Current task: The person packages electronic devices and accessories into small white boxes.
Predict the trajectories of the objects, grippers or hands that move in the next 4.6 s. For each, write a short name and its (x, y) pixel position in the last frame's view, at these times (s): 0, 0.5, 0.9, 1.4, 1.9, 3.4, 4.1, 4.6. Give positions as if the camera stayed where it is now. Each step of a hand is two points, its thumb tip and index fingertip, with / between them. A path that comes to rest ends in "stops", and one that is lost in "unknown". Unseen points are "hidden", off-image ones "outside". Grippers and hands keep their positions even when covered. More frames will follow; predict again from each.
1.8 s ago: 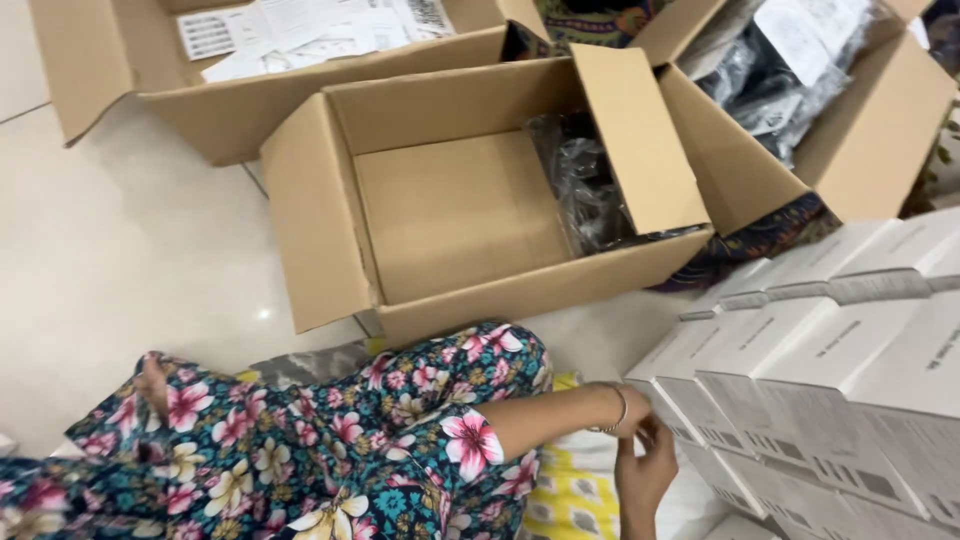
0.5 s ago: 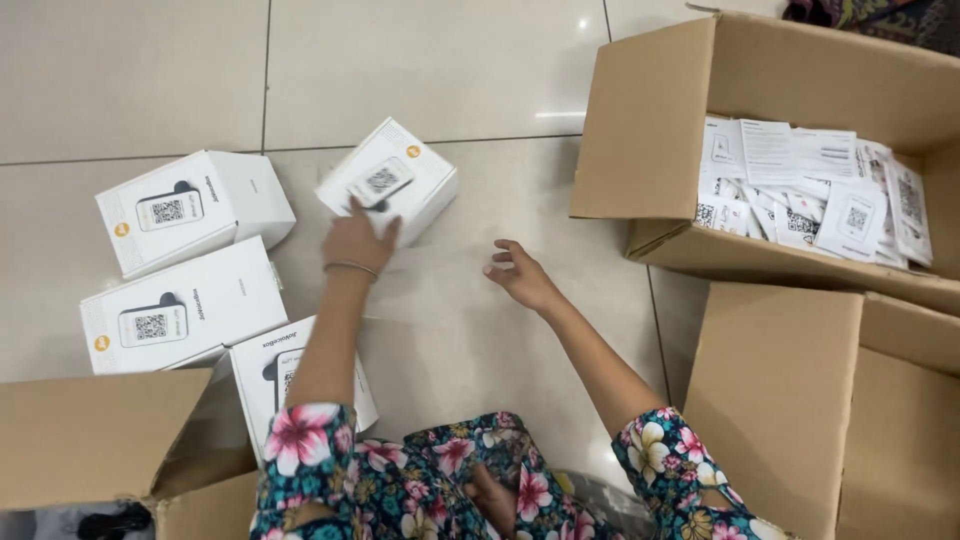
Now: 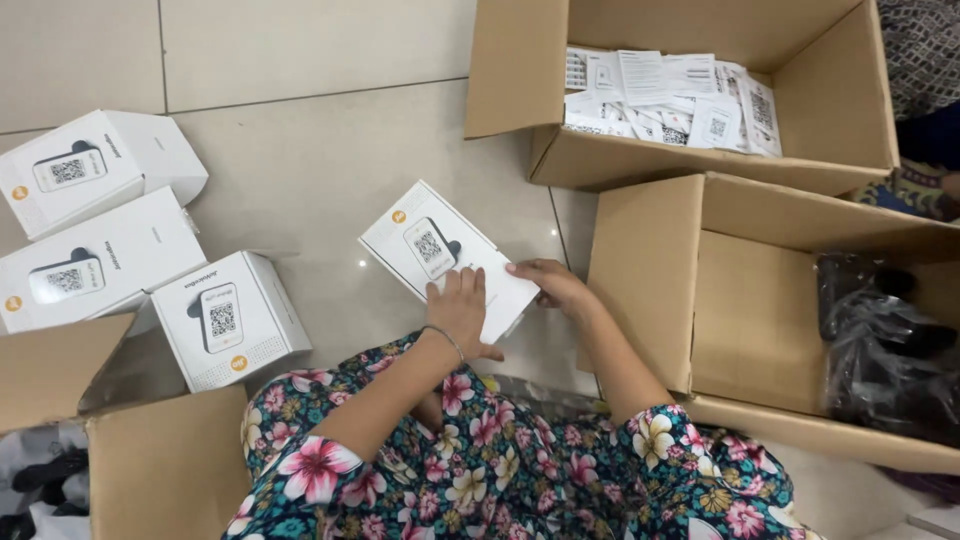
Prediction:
white product box: (447, 258) (452, 260) (448, 262) (457, 264) (471, 296) stops
bagged QR speaker device: hidden hidden hidden hidden hidden (563, 319) (585, 339) (563, 349)
left hand: (498, 353)/(479, 283) (433, 208)/(437, 184) (447, 226)/(454, 142) (432, 266)/(438, 205) (738, 288)/(757, 271) (514, 292)/(535, 315) (566, 287)/(559, 293) (563, 341)/(549, 315)
right hand: (510, 268)/(517, 266) (490, 276)/(488, 260) (459, 324)/(457, 290) (467, 316)/(463, 284) (780, 281)/(804, 261) (589, 327)/(586, 297) (632, 299)/(649, 275) (610, 275)/(608, 265)

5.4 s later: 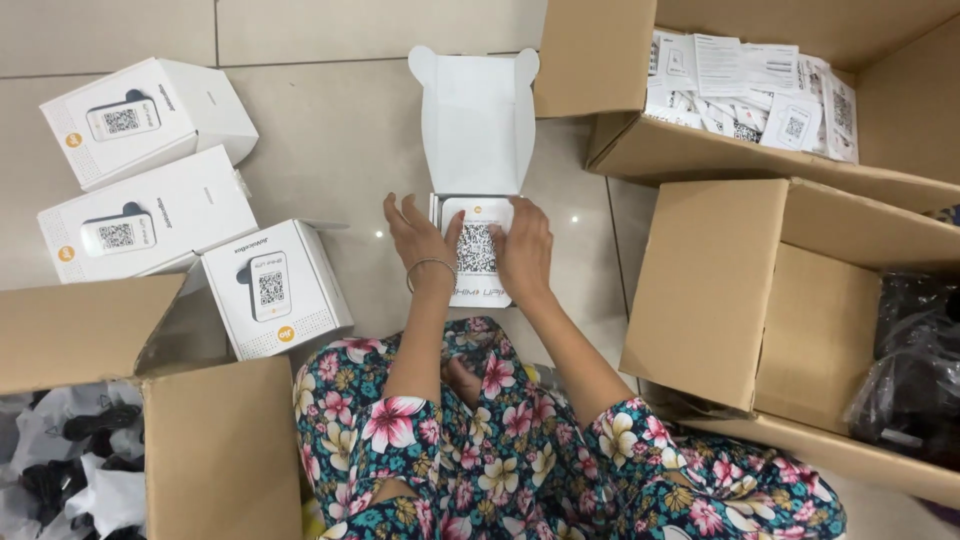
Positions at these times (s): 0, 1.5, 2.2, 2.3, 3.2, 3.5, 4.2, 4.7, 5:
white product box: (475, 247) (471, 248) (471, 248) (471, 248) (493, 240) (495, 251) (491, 248) (494, 250) (517, 237)
bagged QR speaker device: (477, 251) (447, 264) (447, 264) hidden hidden hidden hidden hidden hidden
QR code leaflet packet: hidden (617, 145) (498, 272) (488, 272) (489, 258) (489, 258) hidden hidden hidden
left hand: (458, 212)/(414, 197) (612, 117)/(614, 102) (466, 266)/(450, 256) (461, 270)/(444, 255) (464, 228)/(454, 175) (458, 251)/(458, 196) (460, 281)/(461, 211) (453, 284)/(458, 218) (503, 223)/(473, 210)
right hand: (492, 228)/(512, 203) (653, 122)/(647, 112) (515, 232)/(513, 204) (504, 246)/(500, 221) (547, 223)/(536, 165) (541, 239)/(532, 189) (540, 272)/(529, 214) (521, 293)/(526, 244) (542, 212)/(550, 205)

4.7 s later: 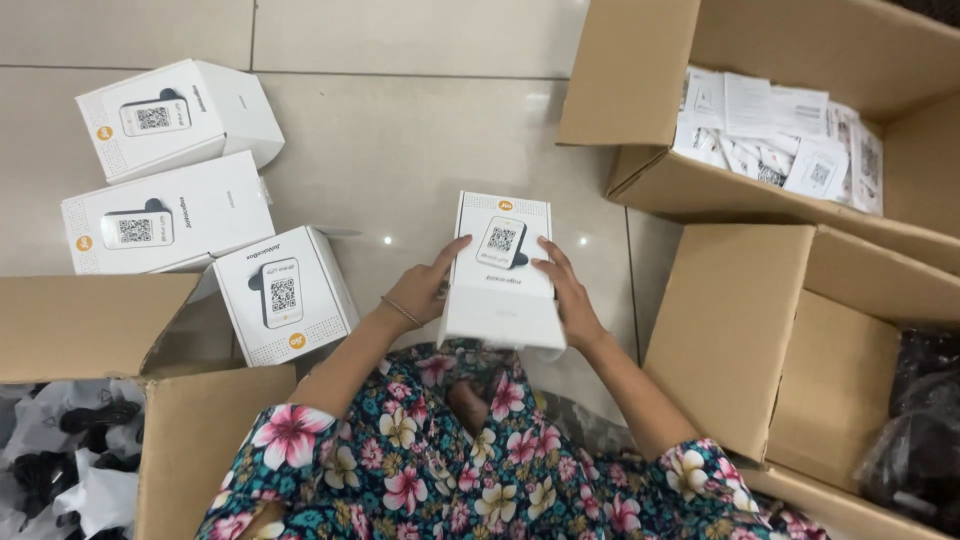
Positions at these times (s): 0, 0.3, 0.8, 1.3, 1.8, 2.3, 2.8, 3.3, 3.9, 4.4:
white product box: (502, 267) (527, 256) (532, 254) (529, 255) (532, 252) (530, 271) (526, 263) (519, 254) (549, 269) (556, 290)
left hand: (460, 298)/(468, 234) (512, 240)/(484, 226) (513, 222)/(499, 225) (467, 209)/(472, 180) (480, 226)/(477, 193) (488, 299)/(485, 260) (517, 297)/(484, 250) (512, 292)/(481, 250) (529, 302)/(557, 231) (512, 318)/(526, 241)
right hand: (528, 311)/(535, 263) (552, 231)/(561, 225) (557, 225)/(564, 226) (602, 226)/(587, 195) (595, 208)/(581, 196) (565, 306)/(566, 266) (528, 295)/(563, 265) (536, 287)/(557, 242) (565, 256)/(565, 214) (545, 345)/(571, 249)

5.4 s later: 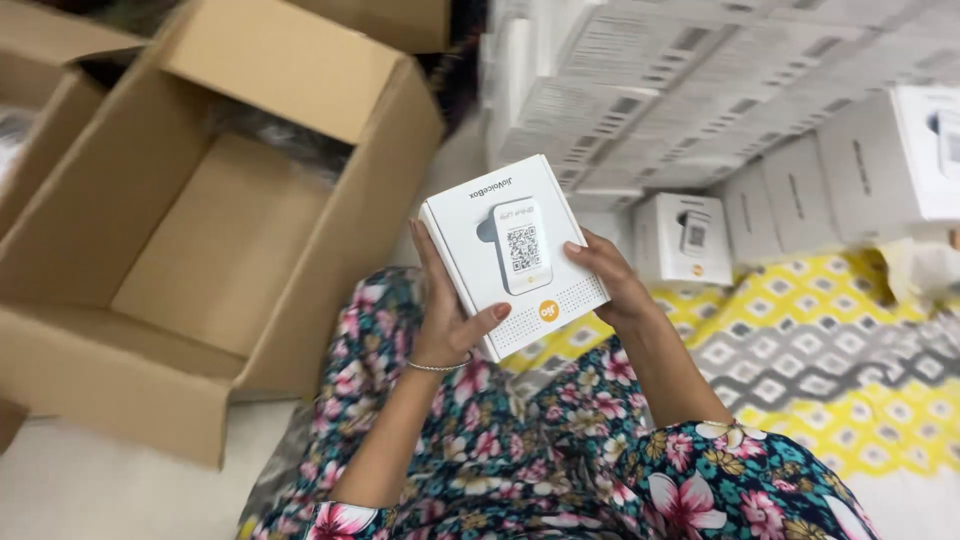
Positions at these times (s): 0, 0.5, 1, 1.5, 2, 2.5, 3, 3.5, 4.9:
white product box: (513, 255) (722, 226) (710, 243) (726, 266) hidden hidden hidden hidden hidden
left hand: (502, 307)/(413, 222) (691, 314)/(685, 237) (662, 340)/(658, 282) (469, 200)/(458, 160) outside outside outside outside (361, 135)/(349, 121)
right hand: (567, 247)/(546, 231) (793, 274)/(772, 267) (732, 295)/(712, 285) (530, 214)/(518, 192) outside outside outside/(18, 525) outside (287, 126)/(245, 95)

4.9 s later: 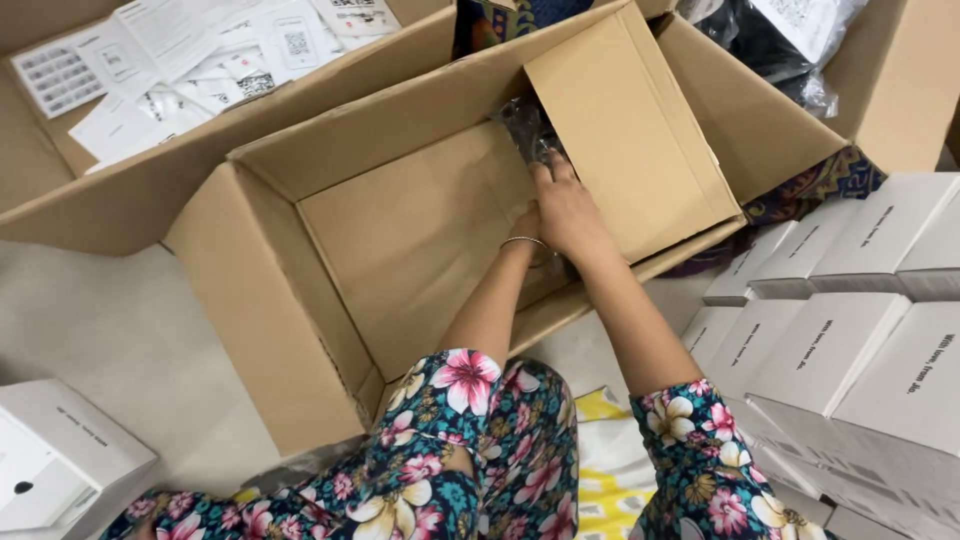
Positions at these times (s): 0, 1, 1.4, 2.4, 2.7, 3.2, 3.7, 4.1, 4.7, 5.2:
bagged QR speaker device: hidden (389, 305) outside (244, 468) outside outside outside stops
bagged QR speaker device: hidden (405, 184) (374, 345) stops
QR code leaflet packet: hidden hidden hidden hidden hidden hidden hidden (206, 179) (188, 187) outside
left hand: (568, 221)/(569, 202) (391, 189)/(410, 225) outside (272, 433)/(255, 405) (23, 428)/(87, 416) (4, 410)/outside (55, 340)/outside (176, 93)/(176, 73) (221, 128)/(207, 106) outside
right hand: (544, 201)/(537, 158) (439, 286)/(419, 237) (184, 320)/(169, 292) (329, 320)/(323, 324) (98, 400)/(95, 335) (56, 395)/(40, 365) (47, 367)/(19, 319) (224, 53)/(218, 31) (296, 141)/(274, 87) outside

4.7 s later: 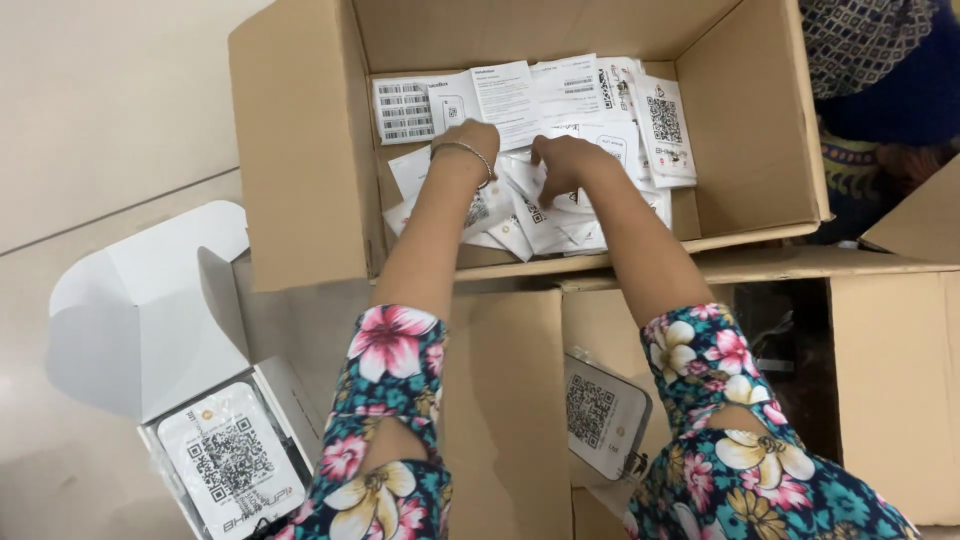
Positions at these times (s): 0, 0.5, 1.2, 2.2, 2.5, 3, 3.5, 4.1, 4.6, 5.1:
white product box: (233, 453) (233, 453) (233, 453) (251, 431) (250, 429) (258, 428) (279, 429) (304, 390) (305, 406) (276, 438)
QR code leaflet packet: (458, 213) (277, 332) (152, 515) (152, 515) (152, 515) (152, 515) hidden hidden hidden hidden
left hand: (490, 175)/(484, 153) (257, 242)/(214, 220) (230, 280)/(214, 286) (233, 356)/(237, 320) (245, 357)/(230, 324) (244, 374)/(233, 325) (267, 410)/(259, 357) (285, 346)/(280, 339) (302, 347)/(298, 328) (206, 419)/(225, 339)
right hand: (539, 206)/(535, 156) (332, 227)/(331, 170) (346, 273)/(369, 239) (331, 337)/(311, 300) (335, 330)/(315, 300) (334, 342)/(317, 297) (361, 398)/(338, 350) (350, 320)/(365, 318) (342, 330)/(360, 314) (397, 322)/(389, 280)

